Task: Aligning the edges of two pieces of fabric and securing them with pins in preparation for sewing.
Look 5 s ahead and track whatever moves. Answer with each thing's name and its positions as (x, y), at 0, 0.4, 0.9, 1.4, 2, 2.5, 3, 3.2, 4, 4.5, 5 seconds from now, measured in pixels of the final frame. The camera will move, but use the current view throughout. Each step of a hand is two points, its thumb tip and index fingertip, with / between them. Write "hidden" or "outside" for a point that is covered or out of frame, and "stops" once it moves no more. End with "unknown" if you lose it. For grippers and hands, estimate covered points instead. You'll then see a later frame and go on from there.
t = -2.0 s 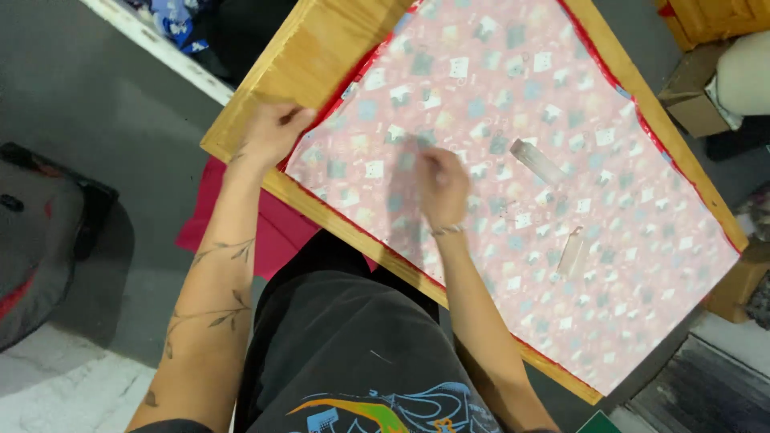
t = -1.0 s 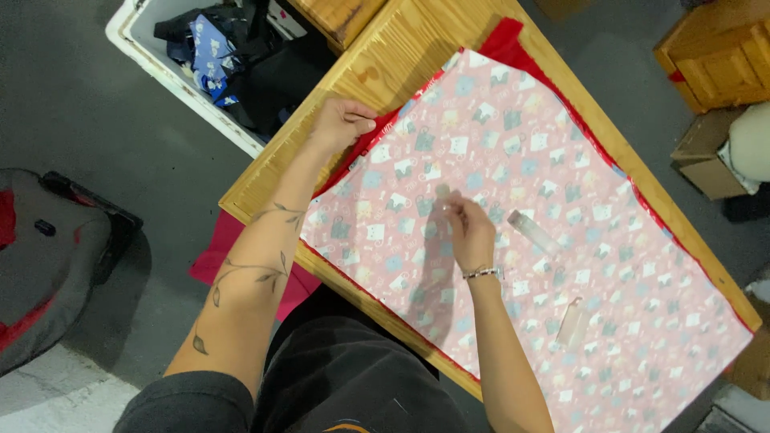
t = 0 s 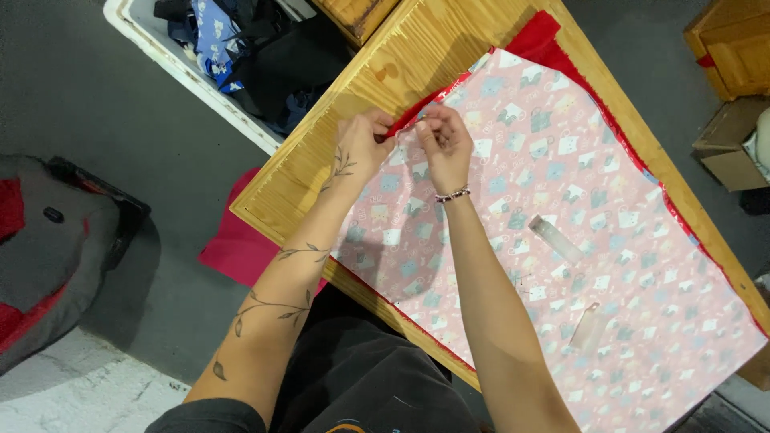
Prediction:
pink cat-print fabric: (541, 247) (538, 248) (540, 247) (540, 251) (539, 252) (579, 266) (593, 240) (579, 231) (567, 203) (570, 191) (585, 209)
red fleece fabric: (407, 119) (410, 117) (410, 115) (406, 119) (404, 126) (531, 32) (522, 38) (513, 31) (508, 23) outside (584, 54)
sewing pin: (416, 123) (410, 128) (405, 128) (407, 124) (403, 138) hidden hidden hidden hidden hidden hidden
left hand: (396, 139)/(394, 122) (396, 135)/(395, 125) (398, 140)/(392, 132) (394, 142)/(396, 124) (390, 142)/(395, 129) (461, 66)/(457, 63) (505, 43)/(499, 20) (498, 33)/(494, 15) (477, 55)/(469, 44) (500, 61)/(486, 26) (486, 42)/(496, 37)
right hand: (420, 122)/(424, 115) (412, 128)/(416, 123) (408, 125)/(411, 121) (410, 125)/(412, 115) (407, 137)/(409, 128) (531, 108)/(551, 88) (529, 108)/(541, 89) (537, 79)/(552, 39) (546, 21)/(564, 10) (525, 2)/outside (580, 157)/(591, 150)

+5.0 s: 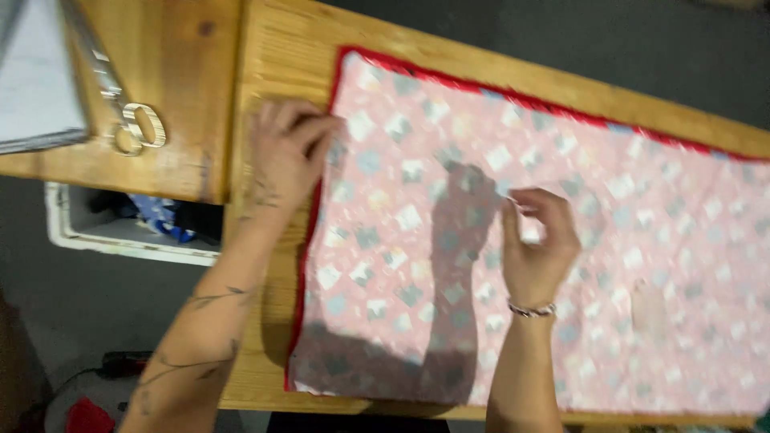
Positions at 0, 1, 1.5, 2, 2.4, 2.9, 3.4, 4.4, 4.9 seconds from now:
pink cat-print fabric: (547, 253) (547, 265) (520, 263) (506, 249) (506, 252) (501, 248) (507, 247) (507, 252) (521, 250)
red fleece fabric: (445, 82) (454, 84) (438, 77) (431, 73) (431, 75) (430, 74) (435, 77) (437, 77) (455, 81)
sewing pin: hidden (528, 299) (343, 128) (339, 122) (338, 125) (334, 124) (335, 128) (331, 132) hidden
left hand: (335, 134)/(339, 126) (332, 154)/(337, 129) (334, 150)/(336, 117) (331, 150)/(334, 120) (333, 152)/(333, 121) (332, 149)/(320, 123) (335, 135)/(331, 128) (329, 148)/(336, 135) (385, 94)/(347, 76)
right hand: (506, 202)/(511, 196) (533, 305)/(530, 301) (350, 131)/(351, 126) (347, 128)/(350, 125) (347, 126)/(347, 123) (343, 120)/(343, 122) (340, 122)/(342, 123) (336, 126)/(335, 127) (379, 172)/(363, 167)

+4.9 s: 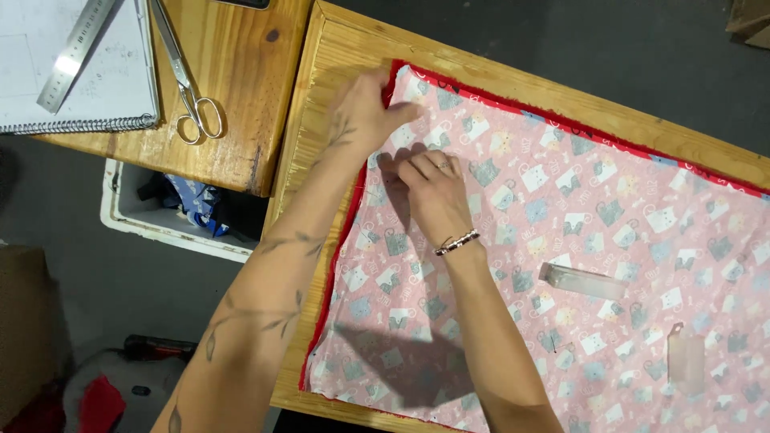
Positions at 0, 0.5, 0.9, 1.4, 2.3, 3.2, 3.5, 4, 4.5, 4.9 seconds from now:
pink cat-print fabric: (547, 271) (552, 270) (542, 269) (543, 267) (548, 267) (601, 297) (601, 297) (585, 300) (591, 297) (592, 296)
red fleece fabric: (493, 101) (499, 104) (511, 108) (516, 110) (521, 109) (577, 128) (577, 128) (545, 124) (620, 141) (625, 144)
sewing pin: hidden (434, 137) (422, 95) (420, 74) (425, 70) (447, 83) (447, 83) (447, 83) hidden hidden
sewing pin: hidden hidden hidden hidden hidden (556, 335) (566, 316) (540, 270) (543, 117) (540, 113)
left hand: (426, 106)/(391, 87) (423, 73)/(401, 59) (413, 70)/(410, 63) (405, 64)/(406, 66) (403, 66)/(414, 60) (536, 187)/(528, 113) (531, 174)/(524, 109) (494, 113)/(492, 96) (511, 110)/(506, 105) (526, 106)/(517, 106)
right hand: (412, 179)/(397, 173) (438, 143)/(434, 137) (428, 100)/(426, 102) (431, 80)/(425, 75) (436, 74)/(450, 49) (558, 339)/(571, 334) (566, 326)/(565, 322) (531, 287)/(528, 284) (552, 123)/(548, 121) (550, 122)/(543, 112)

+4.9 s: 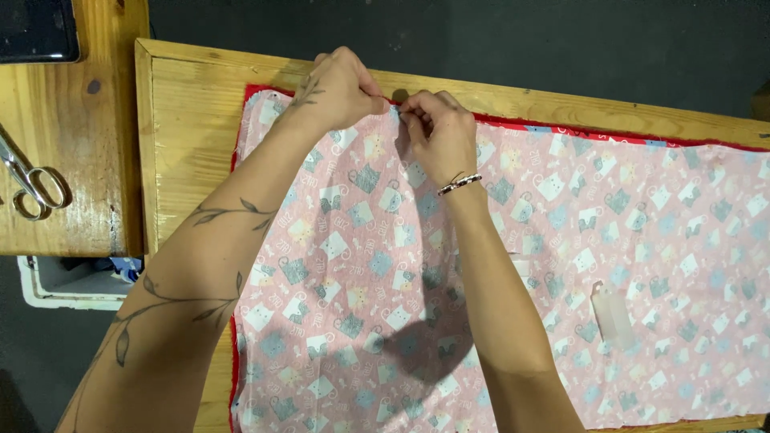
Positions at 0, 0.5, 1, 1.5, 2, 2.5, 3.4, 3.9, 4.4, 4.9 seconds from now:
pink cat-print fabric: (511, 277) (522, 274) (530, 280) (511, 269) (511, 269) (506, 268) (510, 266) (539, 261) (534, 262) (534, 266)
red fleece fabric: (499, 123) (499, 121) (529, 123) (487, 121) (487, 121) (478, 128) (442, 120) (498, 118) (564, 128) (576, 129)
sewing pin: hidden hidden hidden (490, 331) (524, 339) hidden hidden hidden hidden hidden
left hand: (389, 105)/(382, 106) (376, 103)/(388, 103) (364, 90)/(374, 94) (509, 225)/(533, 178) (471, 209)/(486, 162) (329, 127)/(306, 86) (292, 121)/(263, 79) (561, 202)/(567, 146) (535, 131)/(528, 128) (543, 136)/(533, 142)
right hand: (413, 117)/(401, 110) (401, 109)/(401, 109) (444, 127)/(465, 89) (541, 335)/(537, 317) (524, 339)/(524, 334) (628, 206)/(620, 207) (582, 175)/(586, 179) (609, 139)/(609, 138) (595, 142)/(598, 141) (611, 138)/(612, 135)

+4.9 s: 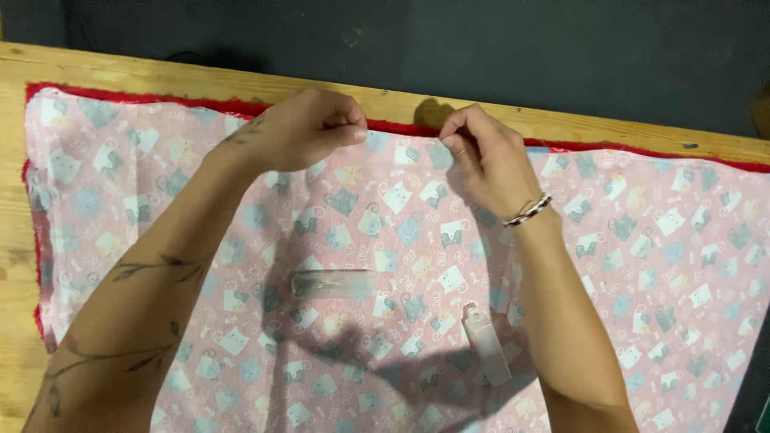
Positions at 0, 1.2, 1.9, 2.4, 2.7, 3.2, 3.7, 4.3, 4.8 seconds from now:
pink cat-print fabric: (391, 283) (379, 279) (374, 281) (373, 280) (372, 282) (371, 288) (382, 272) (399, 258) (392, 261)
red fleece fabric: (397, 127) (356, 118) (360, 115) (358, 114) (363, 117) (460, 146) (447, 125) (48, 152) (346, 103)
left hand: (358, 136)/(353, 143) (353, 130)/(335, 112) (343, 119)/(332, 136) (346, 120)/(350, 109) (346, 116)/(364, 115) (239, 176)/(237, 142) (33, 194)/(29, 216) (59, 191)/(35, 208) (259, 229)/(260, 196)
right hand: (447, 139)/(444, 135) (379, 137)/(369, 126) (381, 134)/(374, 129) (377, 128)/(369, 130) (361, 132)/(368, 123) (369, 365)/(368, 355) (326, 399)/(327, 382) (218, 387)/(239, 335) (281, 357)/(327, 308)

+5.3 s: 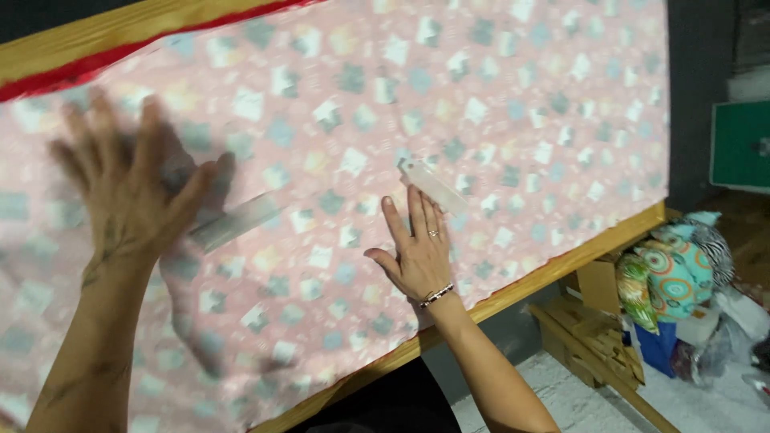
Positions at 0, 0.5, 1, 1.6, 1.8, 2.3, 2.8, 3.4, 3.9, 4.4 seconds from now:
pink cat-print fabric: (319, 192) (319, 192) (319, 192) (319, 192) (319, 192) (319, 192) (319, 192) (319, 192) (353, 206) (355, 205)
red fleece fabric: (84, 67) (84, 67) (84, 67) (84, 67) (84, 67) (84, 67) (84, 67) (84, 67) outside outside
clear plastic pin box: (235, 223) (235, 223) (235, 223) (235, 223) (235, 223) (276, 231) (280, 229) stops
translucent plastic box lid: (433, 186) (501, 86) stops
sewing pin: hidden hidden hidden hidden hidden hidden hidden (378, 66) outside outside
left hand: (218, 173)/(158, 96) (355, 204)/(322, 131) (408, 282)/(410, 226) (363, 338)/(376, 303) (336, 297)/(337, 282) (292, 233)/(278, 219) (279, 238)/(268, 212) (296, 51)/(289, 35) (278, 7)/outside (303, 3)/(289, 0)
right hand: (365, 253)/(383, 201) (479, 178)/(510, 129) (545, 110)/(575, 72) (283, 78)/(275, 1) (291, 119)/(277, 102) (312, 214)/(305, 206) (286, 218)/(286, 215) (386, 71)/(378, 72) outside outside

